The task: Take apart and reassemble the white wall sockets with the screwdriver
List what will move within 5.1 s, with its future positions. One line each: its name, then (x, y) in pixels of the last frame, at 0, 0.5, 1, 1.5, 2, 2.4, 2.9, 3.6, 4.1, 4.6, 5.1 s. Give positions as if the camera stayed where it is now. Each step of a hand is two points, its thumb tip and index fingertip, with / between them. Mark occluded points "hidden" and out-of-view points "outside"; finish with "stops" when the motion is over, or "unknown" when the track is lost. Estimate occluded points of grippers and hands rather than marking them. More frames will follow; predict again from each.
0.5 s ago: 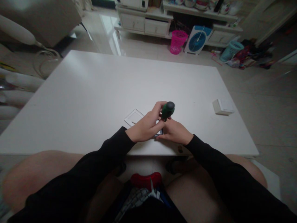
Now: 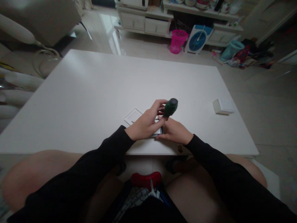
green-handled screwdriver: (169, 110) (166, 112) (163, 110) (164, 112) (165, 113) (166, 112) (165, 112) (152, 95) (122, 105) (127, 108) (117, 102)
left hand: (168, 120)/(171, 105) (171, 121)/(169, 110) (169, 119)/(170, 107) (162, 120)/(175, 98) (171, 121)/(173, 107) (163, 120)/(174, 104) (168, 122)/(170, 107) (160, 108)/(156, 88) (132, 112)/(125, 101) (135, 114)/(130, 106) (129, 108)/(120, 96)

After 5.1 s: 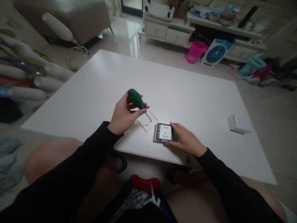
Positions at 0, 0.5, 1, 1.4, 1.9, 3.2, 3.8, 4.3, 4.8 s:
green-handled screwdriver: (139, 103) (140, 106) (144, 110) (144, 111) (145, 112) (141, 111) (146, 113) (150, 113) (155, 115)
small metal screw: (150, 122) (162, 127) (167, 133) (168, 135) (167, 136) (158, 128) (157, 131) (157, 132) hidden
left hand: (148, 110)/(141, 98) (148, 111)/(140, 97) (152, 116)/(144, 102) (153, 117)/(145, 102) (155, 120)/(147, 105) (154, 121)/(146, 104) (156, 124)/(151, 107) (159, 125)/(155, 107) (161, 127)/(162, 107)
right hand: (167, 143)/(167, 123) (167, 134)/(165, 124) (165, 135)/(164, 134) (167, 134)/(165, 136) (165, 136)/(165, 135) (168, 143)/(167, 125) (166, 145)/(165, 126) stops

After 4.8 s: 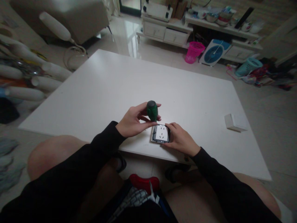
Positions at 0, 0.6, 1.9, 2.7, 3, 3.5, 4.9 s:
green-handled screwdriver: (153, 113) (155, 115) (154, 115) (155, 114) (148, 103) (143, 112) (145, 120)
white wall socket with back box: (161, 133) (160, 133) (160, 134) (160, 134) (160, 133) (167, 123) (163, 128)
left hand: (159, 125)/(160, 106) (158, 125)/(163, 109) (158, 124)/(161, 108) (159, 124)/(161, 108) (153, 113)/(154, 100) (152, 118)/(147, 117) (157, 129)/(154, 120)
right hand: (163, 144)/(163, 125) (164, 144)/(162, 125) (163, 144)/(162, 125) (163, 144)/(162, 125) (163, 144)/(162, 126) (172, 130)/(173, 118) (164, 139)/(169, 119)

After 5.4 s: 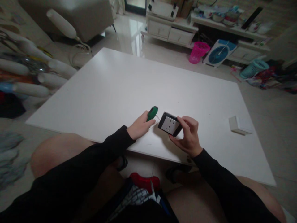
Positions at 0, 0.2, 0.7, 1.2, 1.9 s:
green-handled screwdriver: (150, 116) (149, 127) (151, 130) stops
white wall socket with back box: (170, 123) (177, 119) (164, 131) (167, 128) (192, 115)
left hand: (155, 122)/(152, 120) (155, 124)/(154, 123) (158, 121)/(161, 122) (159, 119)/(164, 122) (159, 118)/(163, 121)
right hand: (171, 132)/(178, 118) (179, 126)/(173, 127) (167, 138)/(159, 134) (173, 135)/(165, 133) (185, 123)/(200, 116)

